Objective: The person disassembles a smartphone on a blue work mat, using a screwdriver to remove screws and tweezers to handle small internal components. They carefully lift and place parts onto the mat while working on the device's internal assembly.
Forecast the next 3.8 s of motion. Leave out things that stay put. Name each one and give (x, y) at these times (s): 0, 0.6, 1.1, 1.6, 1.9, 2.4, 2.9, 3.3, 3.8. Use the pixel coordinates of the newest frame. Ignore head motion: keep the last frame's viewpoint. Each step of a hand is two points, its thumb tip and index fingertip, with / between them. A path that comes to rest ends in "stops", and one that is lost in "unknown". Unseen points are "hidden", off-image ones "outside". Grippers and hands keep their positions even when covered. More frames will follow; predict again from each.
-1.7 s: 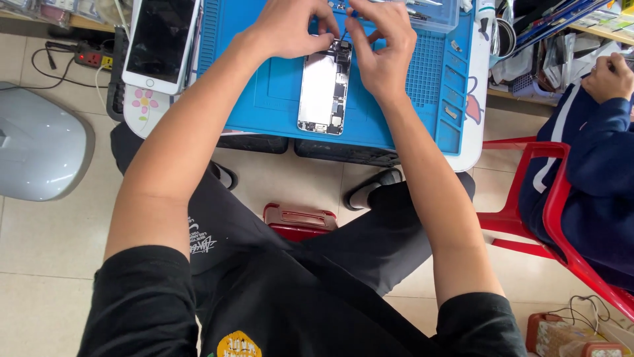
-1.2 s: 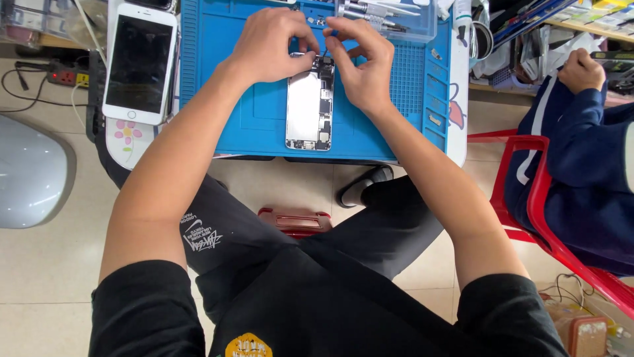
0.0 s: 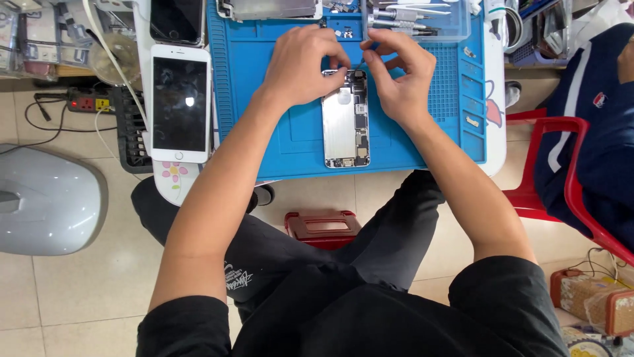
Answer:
right hand: (367, 51)/(368, 35) (363, 60)/(364, 43) (363, 56)/(363, 34) (360, 57)/(363, 29) (363, 54)/(366, 23) (362, 55)/(361, 30) (362, 57)/(367, 25) (362, 58)/(363, 32) (366, 51)/(368, 22)

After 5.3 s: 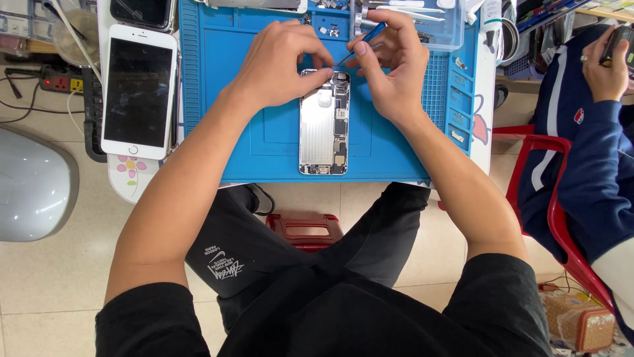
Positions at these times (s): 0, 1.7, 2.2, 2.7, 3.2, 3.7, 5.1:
curved metal tweezers: hidden (410, 97) (407, 101) (409, 95) (412, 87) (423, 36) (392, 40)
left hand: (335, 72)/(333, 66) (333, 48)/(329, 48) (332, 47)/(329, 46) (336, 44)/(330, 44) (337, 42)/(329, 44) (340, 48)/(332, 47) (343, 52)/(336, 50)

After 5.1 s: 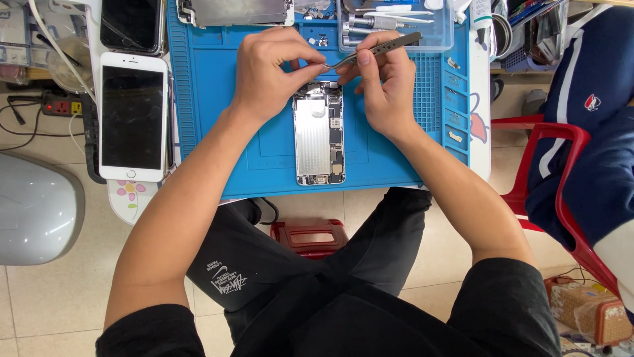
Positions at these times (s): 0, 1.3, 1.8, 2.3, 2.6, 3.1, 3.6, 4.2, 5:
curved metal tweezers: (378, 50) (342, 60) (345, 57) (389, 58) (370, 99) (362, 106) (362, 111) (382, 83) (382, 81)
small silver metal bracket: (333, 85) (333, 85) (333, 85) (333, 85) (333, 85) (333, 85) (337, 85) (328, 72) (317, 55)
left hand: (332, 62)/(324, 61) (296, 36)/(296, 37) (296, 36)/(296, 38) (331, 81)/(325, 73) (332, 89)/(327, 80) (331, 88)/(328, 81) (334, 83)/(330, 80) (310, 49)/(308, 61) (319, 55)/(313, 63)
right hand: (362, 54)/(359, 51) (335, 61)/(329, 50) (337, 59)/(330, 52) (369, 62)/(363, 61) (357, 92)/(355, 92) (351, 95)/(351, 94) (347, 96)/(349, 96) (367, 80)/(365, 72) (365, 78)/(363, 73)

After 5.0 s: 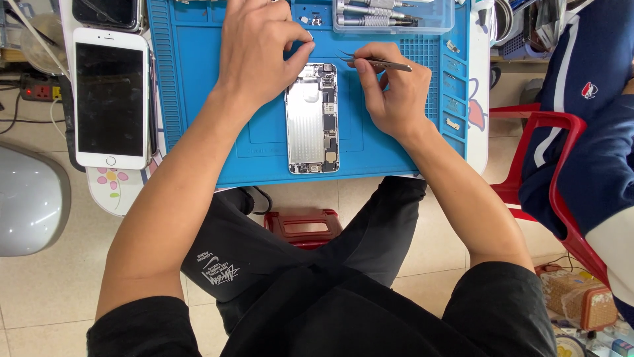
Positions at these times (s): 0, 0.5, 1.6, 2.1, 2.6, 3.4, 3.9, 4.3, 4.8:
curved metal tweezers: (379, 63) (379, 63) (382, 60) (377, 62) (351, 61) (340, 59) (351, 52) (376, 60) (369, 59)
left hand: (313, 36)/(306, 44) (320, 41)/(315, 40) (315, 40)/(305, 37) (310, 60)/(294, 60) (318, 63)/(284, 55) (320, 63)/(288, 52) (317, 63)/(303, 42) (318, 61)/(311, 58) (319, 71)/(325, 65)
right hand: (361, 60)/(359, 56) (361, 62)/(359, 56) (362, 58)/(359, 52) (365, 62)/(355, 52) (353, 63)/(342, 52) (340, 62)/(330, 52) (358, 58)/(340, 49) (358, 68)/(359, 49) (357, 73)/(373, 76)

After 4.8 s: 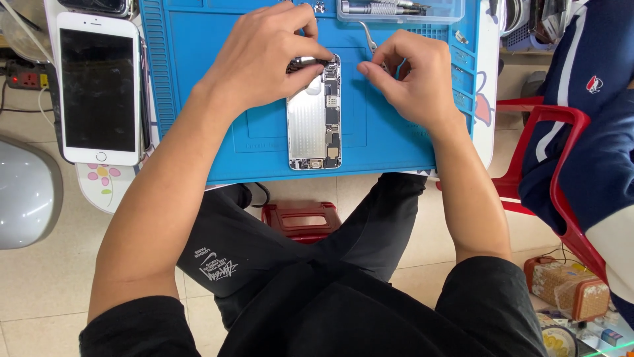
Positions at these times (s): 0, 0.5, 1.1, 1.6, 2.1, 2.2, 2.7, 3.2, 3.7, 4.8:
curved metal tweezers: (375, 50) (377, 57) (368, 76) (363, 76) (364, 76) (369, 74) (373, 65) (368, 63) stops
right hand: (362, 64)/(379, 68) (367, 55)/(361, 43) (350, 75)/(347, 69) (347, 74)/(347, 71) (350, 73)/(350, 69) (353, 71)/(354, 65) (357, 58)/(353, 55) stops

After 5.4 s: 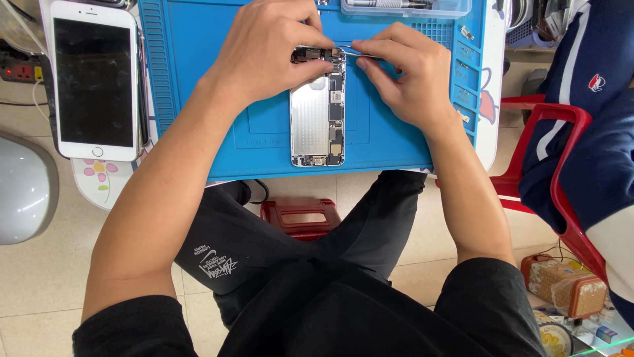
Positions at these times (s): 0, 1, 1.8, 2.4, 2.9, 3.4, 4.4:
curved metal tweezers: (371, 57) (401, 21) outside (354, 1) outside outside (351, 12)
small black camera module: (337, 52) outside outside outside outside outside outside
left hand: (334, 63)/(328, 47) (317, 5)/outside outside (328, 4)/(327, 1) outside (322, 0)/(323, 3) (318, 5)/outside
right hand: (360, 54)/(355, 44) (401, 28)/(389, 12) outside outside outside outside (328, 2)/outside

